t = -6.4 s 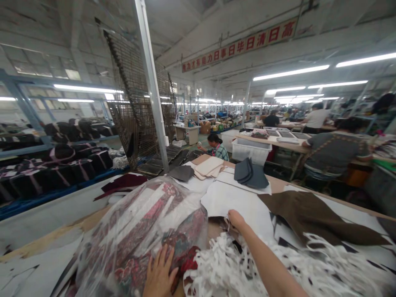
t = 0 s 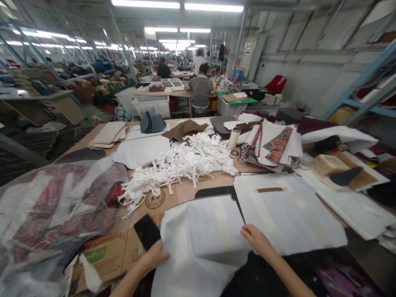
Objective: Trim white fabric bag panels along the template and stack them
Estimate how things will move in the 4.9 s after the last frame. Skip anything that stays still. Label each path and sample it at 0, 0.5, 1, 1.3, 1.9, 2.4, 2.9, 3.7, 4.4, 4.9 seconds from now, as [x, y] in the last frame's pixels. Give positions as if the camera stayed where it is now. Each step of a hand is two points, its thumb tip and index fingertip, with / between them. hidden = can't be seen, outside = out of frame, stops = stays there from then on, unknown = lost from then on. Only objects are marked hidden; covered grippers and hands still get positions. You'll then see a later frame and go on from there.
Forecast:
white fabric bag panel with dark backing: [203, 246] [200, 244] [194, 230] [195, 230] [195, 228] [196, 229] [197, 230] [198, 229] [200, 230] [199, 233]
left hand: [172, 250]/[174, 238] [157, 226]/[156, 213] [222, 201]/[224, 200] [224, 199]/[227, 194] [225, 198]/[226, 196] [227, 200]/[229, 199] [224, 199]/[227, 197] [214, 198]/[216, 198] [191, 205]/[193, 204] [174, 205]/[177, 205]
right hand: [242, 232]/[241, 235] [235, 207]/[234, 207] [229, 200]/[227, 197] [229, 201]/[225, 197] [230, 201]/[225, 195] [233, 204]/[229, 201] [233, 204]/[228, 202] [223, 197]/[219, 195] [207, 201]/[202, 199] [202, 201]/[198, 201]

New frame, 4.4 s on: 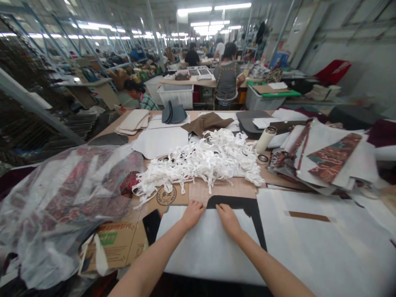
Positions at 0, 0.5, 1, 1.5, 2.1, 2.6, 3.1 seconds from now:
left hand: [203, 211]/[205, 209] [185, 207]/[187, 207] [178, 211]/[181, 211] [169, 205]/[172, 207] [166, 214]/[168, 213] [166, 218]/[169, 212] [169, 209]/[172, 206]
right hand: [222, 211]/[216, 207] [216, 209]/[211, 208] [196, 214]/[192, 212] [181, 206]/[180, 208] [174, 209]/[170, 208] stops

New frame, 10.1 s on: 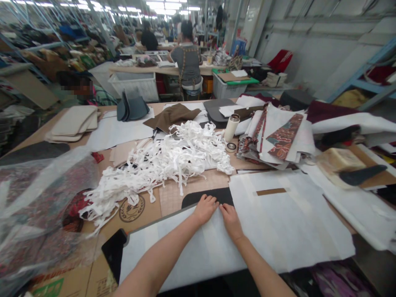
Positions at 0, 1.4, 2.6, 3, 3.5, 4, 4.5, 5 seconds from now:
white fabric bag panel with dark backing: [183, 247] [189, 249] [200, 247] stops
left hand: [216, 207]/[219, 203] [184, 218]/[188, 212] [187, 210]/[189, 208] [187, 211]/[188, 209] [193, 214]/[194, 210] [194, 209]/[195, 211] [192, 209]/[193, 210] [192, 215]/[194, 211]
right hand: [223, 211]/[218, 206] [216, 205]/[209, 202] [206, 207]/[204, 205] [203, 206]/[201, 207] [206, 205]/[204, 208] [202, 206]/[203, 208] [205, 213]/[202, 210] [202, 216]/[198, 211]

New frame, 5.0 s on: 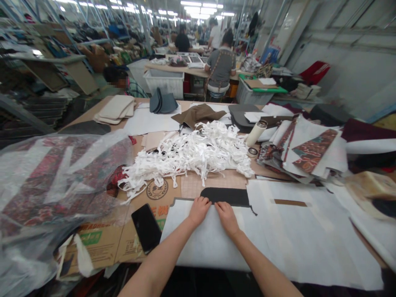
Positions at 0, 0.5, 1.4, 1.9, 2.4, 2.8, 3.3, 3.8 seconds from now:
left hand: [209, 206]/[211, 203] [194, 203]/[197, 201] [179, 206]/[182, 204] [174, 206]/[173, 205] [172, 211]/[175, 205] [171, 213]/[175, 206] [173, 203]/[176, 200] [172, 209]/[177, 201]
right hand: [219, 209]/[215, 204] [216, 208]/[211, 204] [192, 207]/[188, 205] [181, 198]/[180, 201] [179, 205]/[175, 204] [181, 207]/[173, 202] [182, 204]/[177, 200] [201, 210]/[197, 205]

